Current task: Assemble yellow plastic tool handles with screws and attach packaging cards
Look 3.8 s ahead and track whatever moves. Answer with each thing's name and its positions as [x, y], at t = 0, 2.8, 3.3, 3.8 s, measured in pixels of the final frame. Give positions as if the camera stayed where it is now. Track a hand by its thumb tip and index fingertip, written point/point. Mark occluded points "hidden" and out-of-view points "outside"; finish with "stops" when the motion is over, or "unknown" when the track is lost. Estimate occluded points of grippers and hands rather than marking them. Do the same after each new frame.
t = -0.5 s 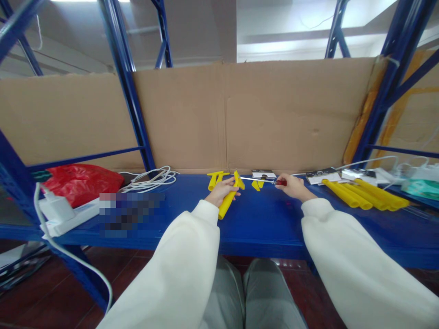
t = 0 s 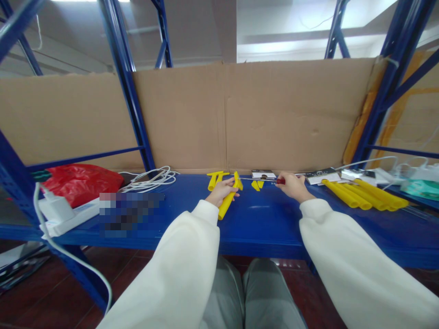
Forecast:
right hand: [277, 183]/[278, 183] [270, 187]/[273, 188] [268, 187]/[270, 188] [268, 185]/[270, 185]

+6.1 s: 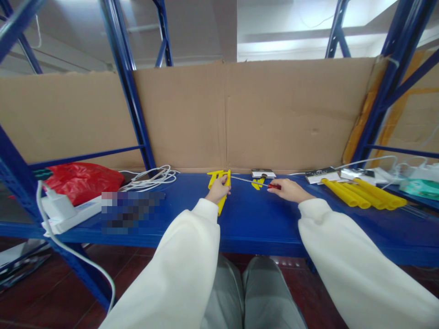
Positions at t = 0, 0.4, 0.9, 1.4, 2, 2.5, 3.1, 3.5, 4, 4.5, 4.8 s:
yellow T-shaped scraper handle: [225, 195] [225, 194] [228, 194] [231, 194] [232, 194] [233, 195] [233, 195] [231, 194] [231, 194] [231, 191] [226, 180]
red-handled screwdriver: [265, 185] [265, 186] [270, 187] [279, 193] [275, 191] stops
black and white packaging card: [263, 174] [263, 174] [263, 174] [263, 174] [263, 174] [263, 173] [272, 156] [270, 166] [271, 160] [267, 162] [263, 161]
left hand: [232, 186]/[229, 173] [232, 187]/[230, 173] [233, 190]/[231, 176] [236, 192]/[235, 182] [226, 185]/[231, 180] [225, 184]/[231, 180] [226, 183]/[232, 178] [224, 183]/[230, 178] [230, 185]/[230, 189] [236, 186]/[233, 188] [226, 174]/[229, 180]
right hand: [267, 187]/[270, 190] [267, 189]/[271, 194] [276, 190]/[278, 190] [287, 196]/[287, 195] [288, 183]/[284, 186] [266, 176]/[274, 173] [274, 159]/[282, 157] [279, 167]/[281, 165] [276, 169]/[281, 166] [275, 170]/[278, 167] [272, 167]/[275, 165]

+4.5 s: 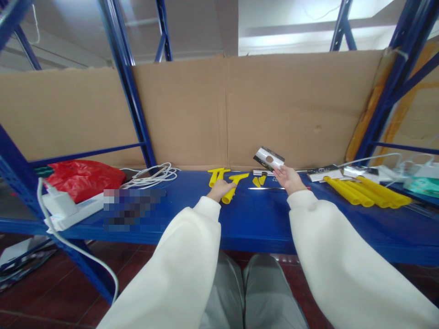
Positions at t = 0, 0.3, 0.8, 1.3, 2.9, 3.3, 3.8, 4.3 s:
yellow T-shaped scraper handle: [232, 188] [227, 178] [222, 175] [216, 174] hidden [249, 188] [255, 191] [255, 190]
black and white packaging card: [269, 159] [265, 159] [254, 166] [249, 170] [238, 175] [240, 174] [242, 171] [245, 169]
left hand: [237, 184]/[234, 186] [227, 172]/[230, 178] [222, 169]/[224, 168] [212, 162]/[213, 169] unknown
right hand: [276, 167]/[280, 164] [273, 164]/[277, 162] [264, 167]/[264, 166] [257, 170]/[260, 169] [249, 174]/[254, 176] [248, 174]/[255, 174] [249, 171]/[258, 172] [253, 169]/[260, 170]

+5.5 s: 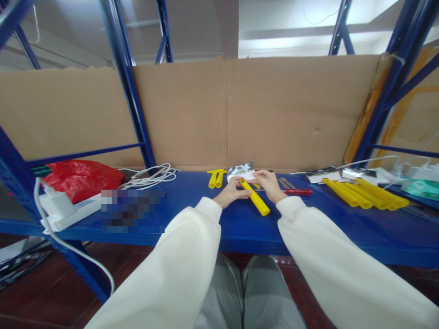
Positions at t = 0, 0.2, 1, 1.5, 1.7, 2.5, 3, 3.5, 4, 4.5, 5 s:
yellow T-shaped scraper handle: [252, 194] [246, 194] [245, 193] [244, 192] [246, 193] [259, 194] [258, 194] [259, 195] [260, 192] [315, 174] [347, 182]
black and white packaging card: [241, 172] [241, 171] [242, 172] [240, 171] [241, 170] [243, 173] [244, 172] [243, 174] [244, 172] [304, 156] [332, 174]
left hand: [253, 192]/[243, 180] [251, 190]/[242, 179] [253, 190]/[240, 170] [253, 189]/[236, 170] [255, 191]/[238, 168] [248, 196]/[242, 170] [245, 195]/[241, 170] [243, 193]/[238, 170] [245, 192]/[241, 168] [241, 188]/[238, 168] [241, 189]/[239, 170]
right hand: [248, 172]/[254, 174] [248, 174]/[254, 175] [249, 175]/[258, 174] [242, 181]/[247, 177] [241, 183]/[246, 177] [246, 190]/[245, 179] [247, 192]/[239, 182] [247, 190]/[240, 175] [248, 188]/[242, 173] [302, 168]/[301, 159] [343, 178]/[335, 176]

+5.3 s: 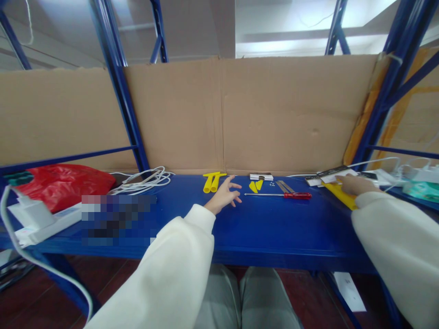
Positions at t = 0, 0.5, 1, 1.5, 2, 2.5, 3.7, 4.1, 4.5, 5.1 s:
yellow T-shaped scraper handle: [346, 186] [350, 186] [355, 191] stops
yellow T-shaped scraper handle: [209, 183] [209, 183] [209, 183] [209, 183] [208, 179] [209, 182] [208, 172] [237, 170] [249, 182] [239, 189]
left hand: [239, 194]/[236, 173] [238, 200]/[245, 194] [236, 196]/[243, 193] [234, 191]/[239, 187] [215, 182]/[213, 177] [218, 191]/[214, 184] [204, 175]/[206, 171] [225, 174]/[226, 171] [243, 187]/[243, 180] [234, 195]/[246, 186]
right hand: [342, 183]/[333, 184] [340, 183]/[334, 184] [304, 161]/[301, 157] [289, 177]/[284, 174] [287, 177]/[283, 176] [287, 178]/[282, 176] [286, 178]/[282, 177] [281, 176]/[279, 177] [270, 179]/[274, 180] [254, 190]/[256, 188]

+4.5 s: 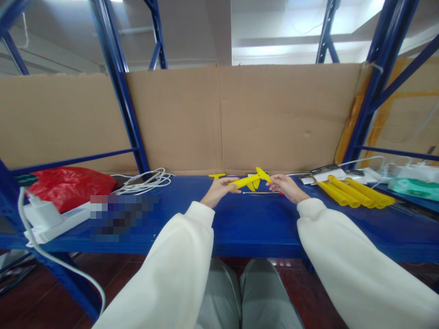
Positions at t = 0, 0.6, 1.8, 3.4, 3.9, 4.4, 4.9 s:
yellow T-shaped scraper handle: [247, 181] [237, 188] [229, 195] [231, 196] [231, 195] [229, 192] [230, 190]
metal scraper blade: [281, 185] [281, 185] [281, 185] [282, 184] [276, 176] [241, 181] [240, 184]
left hand: [241, 186]/[241, 180] [233, 194]/[244, 185] [230, 196]/[234, 192] [232, 197]/[237, 193] [231, 196]/[236, 191] [230, 194]/[235, 184] [230, 192]/[236, 183]
right hand: [266, 179]/[270, 179] [251, 188]/[253, 187] [279, 188]/[286, 190] [280, 183]/[287, 184] [282, 180]/[280, 180] [245, 185]/[249, 183] [245, 190]/[249, 189]

